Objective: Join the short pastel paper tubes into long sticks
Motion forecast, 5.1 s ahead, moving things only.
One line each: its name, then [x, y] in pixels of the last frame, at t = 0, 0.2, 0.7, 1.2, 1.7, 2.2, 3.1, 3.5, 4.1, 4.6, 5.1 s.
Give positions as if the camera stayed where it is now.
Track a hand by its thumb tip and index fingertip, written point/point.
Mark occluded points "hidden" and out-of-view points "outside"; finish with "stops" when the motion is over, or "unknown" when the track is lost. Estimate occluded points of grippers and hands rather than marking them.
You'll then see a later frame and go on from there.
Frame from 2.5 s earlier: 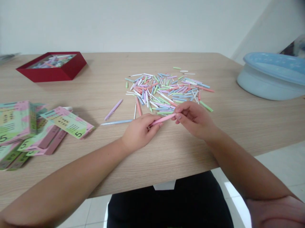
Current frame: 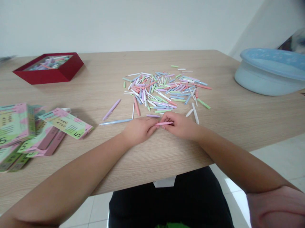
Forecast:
pink pen-like stick: [159, 124] [159, 124] [159, 124] [156, 118] [154, 118] [154, 118] [153, 117] [152, 116] [153, 117] [148, 110] [151, 114]
thin white refill: hidden hidden hidden hidden hidden hidden hidden [175, 115] [174, 116] [170, 115] [167, 116]
left hand: [159, 128]/[161, 124] [159, 128]/[160, 124] [158, 128]/[161, 123] [154, 122]/[156, 119] [151, 120]/[153, 118] [152, 120]/[154, 118] [152, 119]/[153, 118] [151, 117]/[152, 116] [152, 119]/[153, 118] [151, 117]/[152, 114] [155, 120]/[156, 119]
right hand: [162, 126]/[162, 126] [162, 125]/[163, 126] [163, 126]/[163, 124] [168, 121]/[165, 120] [169, 120]/[169, 120] [168, 120]/[166, 120] [167, 122]/[166, 116] [171, 120]/[174, 117] [175, 126]/[173, 124] [174, 114]/[170, 114] [168, 118]/[166, 119]

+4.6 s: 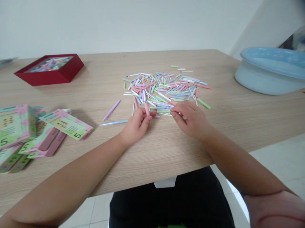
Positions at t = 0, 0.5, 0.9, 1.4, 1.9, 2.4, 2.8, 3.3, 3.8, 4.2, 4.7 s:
pink pen-like stick: [147, 110] [151, 114] [149, 117] [150, 119] [125, 103] [111, 110] stops
lilac tube: [153, 116] [153, 116] [153, 116] [153, 116] [153, 116] [152, 116] [152, 120] [149, 120] [147, 123] [146, 117] [144, 115]
thin white refill: [169, 115] [167, 116] hidden hidden hidden [167, 115] [165, 116] [168, 116] [166, 116] [164, 119] [163, 122]
left hand: [151, 117]/[151, 114] [154, 120]/[155, 119] [149, 111]/[150, 114] [150, 115]/[151, 116] [129, 105]/[125, 105] [148, 119]/[148, 115] [152, 122]/[153, 120] [148, 123]/[155, 118] [151, 123]/[151, 123] [147, 118]/[153, 113] [147, 111]/[146, 108]
right hand: [174, 114]/[170, 114] [168, 118]/[165, 119] [160, 132]/[152, 123] [161, 134]/[152, 128] [164, 122]/[162, 120] [169, 117]/[169, 114] [169, 117]/[167, 116] [177, 115]/[172, 116] [171, 117]/[170, 118] [171, 118]/[169, 119] [170, 122]/[169, 123]

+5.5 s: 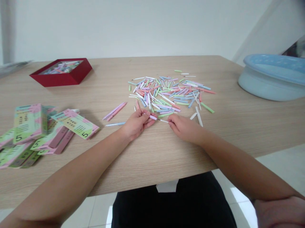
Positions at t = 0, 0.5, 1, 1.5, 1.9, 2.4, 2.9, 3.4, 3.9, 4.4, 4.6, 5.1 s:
lilac tube: [152, 117] [154, 122] [157, 127] [154, 125] [152, 121] [151, 121] [151, 121] [151, 121] [151, 122] [152, 121] stops
thin white refill: [165, 121] [165, 121] [163, 127] [163, 125] [157, 120] hidden hidden hidden hidden hidden hidden hidden
thin white refill: hidden hidden hidden hidden hidden hidden hidden hidden hidden hidden [157, 97] [163, 110]
left hand: [151, 113]/[149, 114] [158, 122]/[157, 125] [161, 128]/[160, 130] [160, 127]/[161, 128] [157, 122]/[157, 122] [156, 122]/[157, 122] [156, 122]/[156, 123] [156, 122]/[157, 123] [156, 123]/[157, 123] [156, 123]/[157, 123] [156, 122]/[157, 123] [153, 119]/[157, 120]
right hand: [170, 123]/[169, 124] [171, 121]/[170, 123] [167, 127]/[164, 128] [168, 126]/[160, 123] [181, 116]/[174, 116] [158, 101]/[159, 103] [156, 100]/[156, 101] [155, 100]/[155, 101] [154, 101]/[154, 101] unknown

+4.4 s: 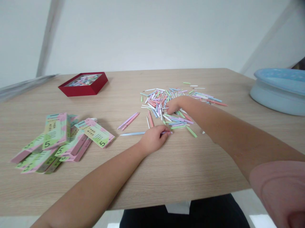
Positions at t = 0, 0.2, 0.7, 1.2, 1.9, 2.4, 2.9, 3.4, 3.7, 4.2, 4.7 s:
lilac tube: [166, 132] [166, 132] [165, 130] [165, 132] [159, 124] [160, 126] [163, 129] [160, 126] stops
thin white refill: hidden [168, 108] [177, 121] [177, 129] [177, 131] [176, 129] [174, 131] [170, 131] [174, 140] [171, 142] [170, 144]
left hand: [170, 134]/[170, 134] [170, 133]/[170, 134] [167, 130]/[171, 131] [174, 136]/[171, 138] [167, 126]/[164, 128] [168, 127]/[165, 131] [169, 132]/[169, 133] [170, 125]/[169, 128] [172, 126]/[170, 132] stops

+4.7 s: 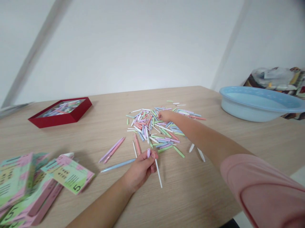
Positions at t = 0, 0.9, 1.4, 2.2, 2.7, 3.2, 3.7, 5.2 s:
right hand: [159, 121]/[159, 119] [162, 120]/[160, 118] [159, 119]/[160, 117] [161, 117]/[162, 114] [163, 115]/[163, 112] [166, 115]/[162, 113] [165, 113]/[163, 112] [163, 109]/[163, 108]

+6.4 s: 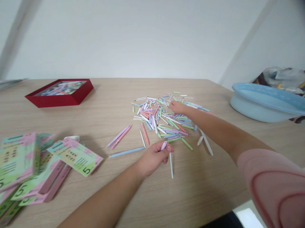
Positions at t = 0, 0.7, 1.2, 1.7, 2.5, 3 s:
lilac tube: [164, 146] [165, 146] [166, 149] [164, 147] [166, 149] [170, 158]
thin white refill: [172, 165] [172, 166] [167, 170] [160, 173] [166, 167] [170, 163]
short lilac tip piece: hidden hidden hidden hidden [176, 134] [172, 142]
left hand: [174, 147]/[171, 153] [174, 148]/[172, 154] [171, 150]/[167, 158] [165, 150]/[165, 155] [172, 156]/[165, 152] [172, 150]/[168, 141]
right hand: [169, 106]/[170, 107] [166, 112]/[167, 108] [164, 113]/[162, 112] [168, 112]/[170, 112] [175, 132]/[178, 134] [172, 141]/[173, 142]

